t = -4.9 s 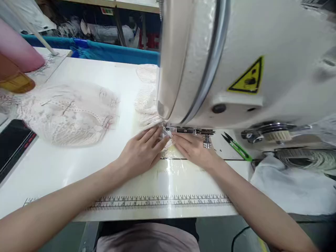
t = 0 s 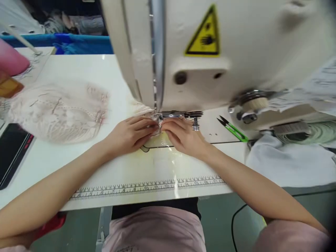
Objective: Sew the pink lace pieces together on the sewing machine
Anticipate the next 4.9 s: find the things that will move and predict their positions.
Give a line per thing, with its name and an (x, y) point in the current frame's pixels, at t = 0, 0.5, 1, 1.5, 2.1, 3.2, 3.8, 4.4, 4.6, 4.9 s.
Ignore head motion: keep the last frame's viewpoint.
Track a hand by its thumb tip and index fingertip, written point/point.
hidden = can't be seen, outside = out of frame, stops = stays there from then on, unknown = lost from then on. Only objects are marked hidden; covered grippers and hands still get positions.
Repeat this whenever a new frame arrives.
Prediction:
pink lace piece: (152, 125) (150, 123) (148, 118) (149, 117) (150, 118) (148, 116) (147, 113) (144, 113) (144, 112) (142, 110)
left hand: (150, 135)/(159, 130) (151, 135)/(160, 129) (151, 135)/(160, 129) (150, 133)/(160, 127) (156, 132)/(162, 125) (155, 132)/(160, 126) (155, 132)/(161, 124) (156, 131)/(156, 122) stops
right hand: (168, 130)/(160, 130) (169, 135)/(157, 135) (171, 136)/(159, 135) (170, 135)/(158, 133) (173, 131)/(163, 131) (173, 126)/(165, 125) (173, 127)/(163, 124) (172, 131)/(160, 124) (171, 129)/(159, 122) (178, 125)/(167, 120)

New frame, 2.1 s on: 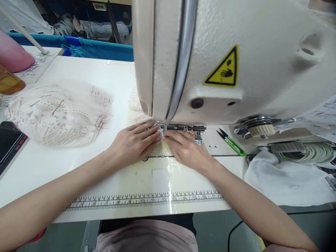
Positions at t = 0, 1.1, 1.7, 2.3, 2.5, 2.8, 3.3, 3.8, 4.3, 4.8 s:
pink lace piece: (152, 127) (150, 124) (150, 122) (147, 121) (147, 121) (145, 118) (142, 115) (142, 120) stops
pink lace piece: hidden hidden hidden hidden hidden hidden hidden (54, 113) (144, 175) (148, 169)
left hand: (157, 142)/(163, 135) (156, 141)/(162, 135) (156, 141)/(163, 133) (158, 140)/(158, 131) (158, 140)/(158, 130) (157, 140)/(159, 129) (148, 130)/(150, 119) (76, 129)/(81, 126) (149, 184)/(158, 177) (156, 163)/(162, 149)
right hand: (174, 141)/(164, 140) (174, 136)/(166, 134) (174, 137)/(164, 134) (173, 140)/(161, 132) (172, 139)/(160, 131) (180, 135)/(169, 129) (179, 131)/(172, 133) (179, 131)/(173, 135) (176, 133)/(169, 130) (171, 146)/(160, 145)

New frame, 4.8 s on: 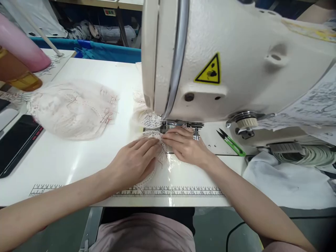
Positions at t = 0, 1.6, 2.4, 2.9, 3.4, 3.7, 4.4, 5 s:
pink lace piece: (150, 162) (153, 142) (152, 134) (153, 127) (153, 132) stops
left hand: (157, 157)/(163, 145) (163, 142)/(164, 130) (143, 143)/(155, 140) (154, 140)/(151, 144) (152, 136)/(155, 139) (151, 139)/(163, 133) (151, 138)/(163, 131) (155, 139)/(163, 130)

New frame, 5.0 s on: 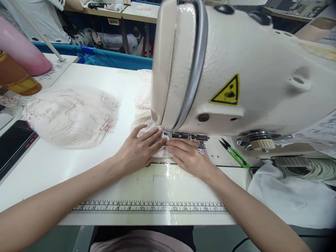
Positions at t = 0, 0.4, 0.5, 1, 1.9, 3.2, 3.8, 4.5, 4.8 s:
pink lace piece: (156, 141) (155, 141) (155, 139) (153, 137) (152, 134) (152, 131) (152, 139) stops
left hand: (156, 149)/(165, 140) (152, 149)/(163, 143) (151, 148)/(161, 142) (151, 148)/(160, 140) (158, 150)/(162, 140) (155, 144)/(158, 142) (157, 150)/(152, 153) (156, 151)/(149, 158) (157, 156)/(160, 151)
right hand: (171, 150)/(165, 149) (169, 150)/(164, 151) (167, 150)/(162, 151) (166, 150)/(160, 152) (172, 149)/(163, 148) (170, 146)/(164, 146) (165, 155)/(163, 151) (164, 159)/(163, 162) (163, 161)/(162, 163)

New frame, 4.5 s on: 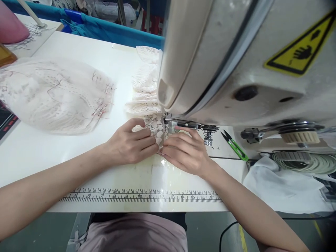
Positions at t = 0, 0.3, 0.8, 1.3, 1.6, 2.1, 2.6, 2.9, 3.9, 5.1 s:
pink lace piece: (153, 130) (154, 129) (153, 132) (153, 131) (153, 130) (153, 128) (153, 124) (150, 120) (149, 116) (149, 113)
left hand: (157, 141)/(149, 147) (158, 146)/(160, 140) (150, 145)/(163, 131) (150, 144)/(162, 130) (153, 144)/(162, 129) (156, 144)/(163, 128) (155, 144)/(165, 128) (157, 141)/(165, 136) (156, 136)/(161, 128) (157, 135)/(163, 130)
right hand: (165, 149)/(164, 152) (164, 151)/(162, 153) (159, 151)/(156, 152) (161, 149)/(158, 151) (166, 147)/(161, 149) (171, 142)/(166, 145) (174, 138)/(171, 138) (171, 140)/(167, 141) (168, 142)/(164, 135) (171, 136)/(169, 127)

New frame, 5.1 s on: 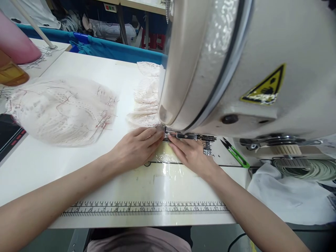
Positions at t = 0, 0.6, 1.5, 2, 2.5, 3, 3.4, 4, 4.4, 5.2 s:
pink lace piece: (150, 124) (149, 123) (144, 119) (138, 121) (139, 116) (144, 120) stops
pink lace piece: hidden hidden hidden hidden hidden (57, 109) (51, 116) outside hidden (156, 174)
left hand: (158, 145)/(163, 139) (158, 145)/(163, 137) (155, 146)/(161, 130) (155, 151)/(157, 135) (150, 143)/(151, 134) (82, 125)/(85, 129) (56, 126)/(70, 131) outside unknown

